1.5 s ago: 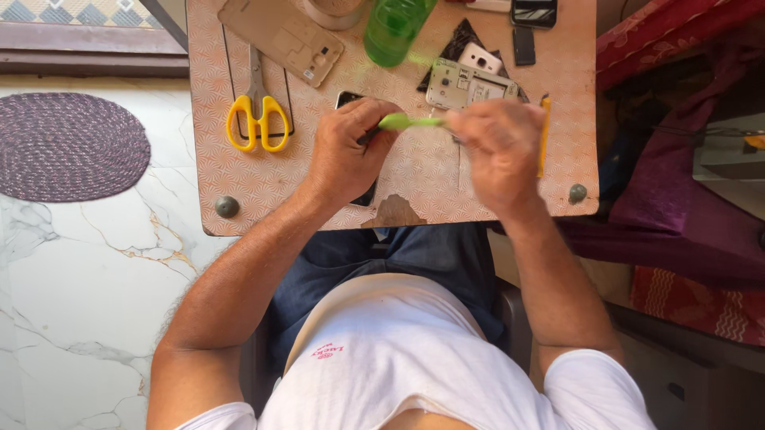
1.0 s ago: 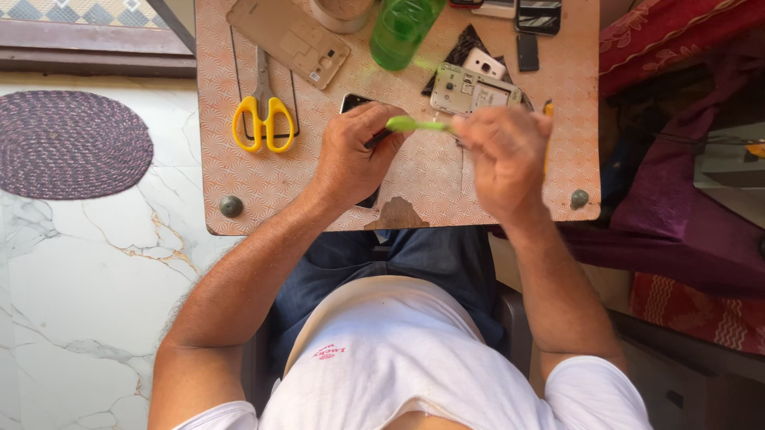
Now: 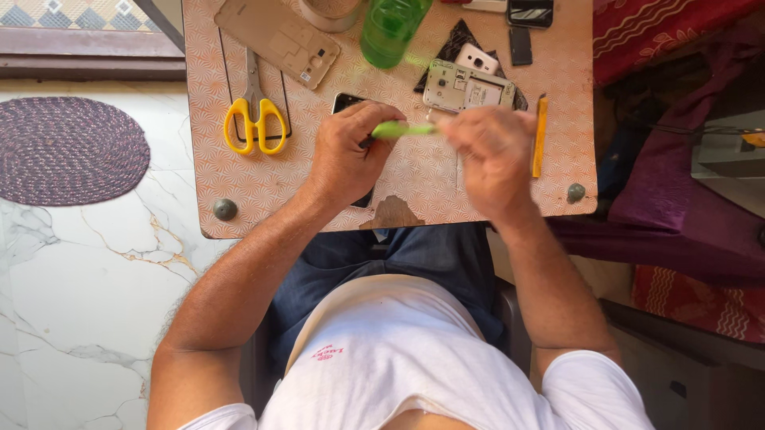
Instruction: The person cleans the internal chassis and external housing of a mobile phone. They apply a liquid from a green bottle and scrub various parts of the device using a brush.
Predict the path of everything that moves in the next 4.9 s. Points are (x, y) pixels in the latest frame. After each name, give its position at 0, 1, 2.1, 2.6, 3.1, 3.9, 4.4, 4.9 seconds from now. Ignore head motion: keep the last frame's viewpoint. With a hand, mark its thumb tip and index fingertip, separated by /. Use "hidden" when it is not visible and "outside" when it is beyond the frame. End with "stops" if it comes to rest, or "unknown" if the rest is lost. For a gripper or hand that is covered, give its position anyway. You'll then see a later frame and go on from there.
green toothbrush: (421, 129) (423, 129) (465, 116) (413, 106) (420, 139) (424, 131) (389, 144) (395, 140)
red phone battery: (369, 140) (362, 113) (420, 155) stops
black-screen phone with open back: (355, 150) (355, 150) (377, 136) (374, 142) (321, 116) (317, 125) (348, 158) (346, 155)
left hand: (395, 132)/(400, 119) (341, 80)/(374, 91) (384, 155)/(334, 89) (360, 138)/(349, 115) (287, 80)/(356, 82) (285, 97)/(348, 61) (332, 100)/(410, 121) (339, 106)/(411, 124)
right hand: (445, 134)/(440, 129) (454, 130)/(444, 131) (477, 128)/(482, 116) (439, 124)/(430, 109) (441, 151)/(437, 137) (438, 136)/(438, 139) (428, 130)/(412, 133) (428, 137)/(413, 134)

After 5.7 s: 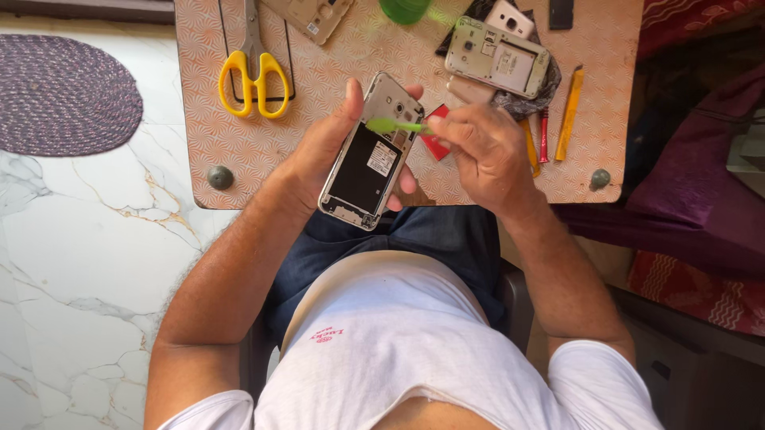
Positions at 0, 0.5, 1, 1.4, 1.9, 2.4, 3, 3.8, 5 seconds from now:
green toothbrush: (414, 127) (419, 133) (407, 135) (435, 127) (429, 125) (408, 149) (468, 94) (417, 79) (403, 80)
black-screen phone with open back: (372, 150) (372, 147) (379, 144) (379, 139) (382, 139) (329, 142) (345, 119) (357, 127) (369, 133)
left hand: (345, 82)/(420, 93) (334, 77)/(415, 84) (335, 79)/(416, 85) (317, 71)/(407, 78) (318, 78)/(407, 80) (312, 73)/(394, 75) (299, 66)/(358, 44) (319, 78)/(361, 93) (355, 119)/(331, 96)
right hand: (443, 137)/(427, 128) (445, 144)/(437, 134) (435, 142)/(429, 132) (452, 134)/(448, 129) (458, 126)/(454, 117) (434, 154)/(427, 144) (471, 123)/(475, 102) (432, 149)/(467, 127) (430, 111)/(438, 92)

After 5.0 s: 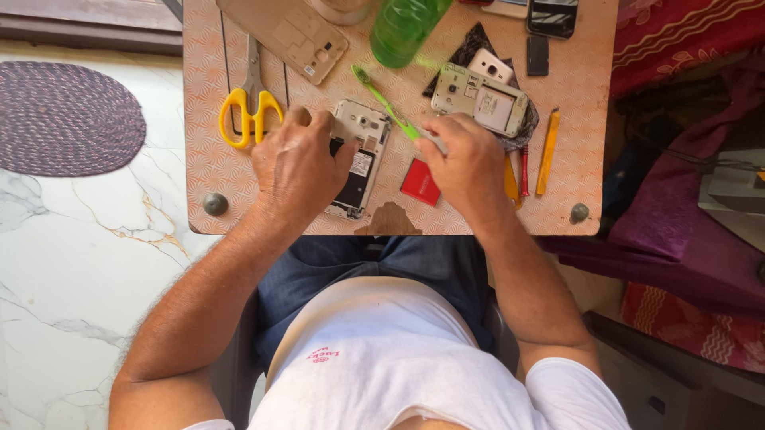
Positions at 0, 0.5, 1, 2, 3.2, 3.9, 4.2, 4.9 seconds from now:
green toothbrush: (394, 113) (402, 106) (410, 95) (433, 129) (396, 158) (408, 140) (390, 157) (415, 138)
black-screen phone with open back: (355, 159) (353, 125) stops
gold phone back cover: (285, 31) (286, 24) (288, 17) (341, 177) (360, 189) (362, 182) (354, 184) (356, 172)
right hand: (418, 141)/(426, 125) (420, 130)/(417, 109) (425, 120)/(426, 109) (432, 162)/(434, 119) (424, 164)/(409, 142) (424, 166)/(417, 134) (419, 181)/(392, 157) (429, 166)/(421, 155)

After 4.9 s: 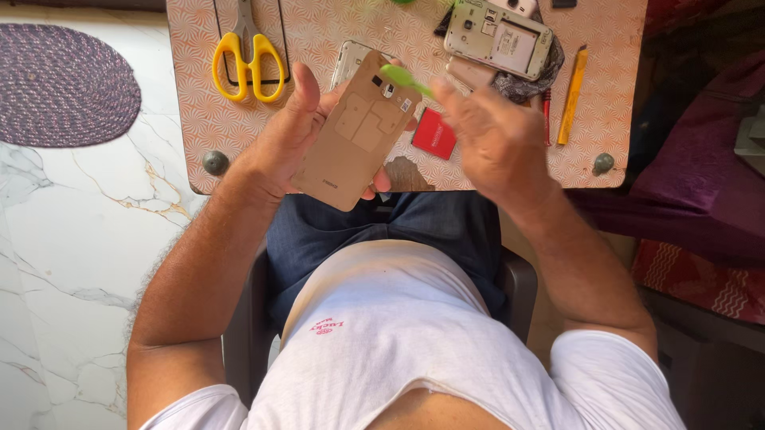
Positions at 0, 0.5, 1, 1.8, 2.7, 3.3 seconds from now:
green toothbrush: (423, 90) (409, 145) (379, 157) (373, 134) (379, 136) (387, 60)
gold phone back cover: (357, 131) (354, 130) (344, 85) (312, 61) (319, 37) (350, 91)
left hand: (289, 70)/(396, 72) (288, 65)/(393, 69) (293, 41)/(375, 42) (220, 21)/(334, 3) (313, 47)/outside (331, 87)/(345, 61)
right hand: (440, 122)/(431, 110) (446, 139)/(434, 134) (416, 164)/(403, 153) (380, 170)/(376, 148) (374, 167)/(392, 125) (420, 90)/(404, 60)

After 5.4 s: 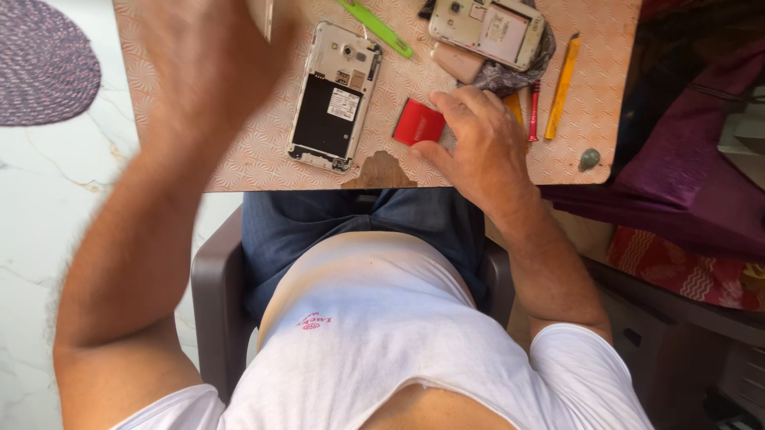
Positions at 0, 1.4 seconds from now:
black-screen phone with open back: (335, 98) (363, 73)
right hand: (415, 153)/(435, 98) (395, 131)/(396, 142)

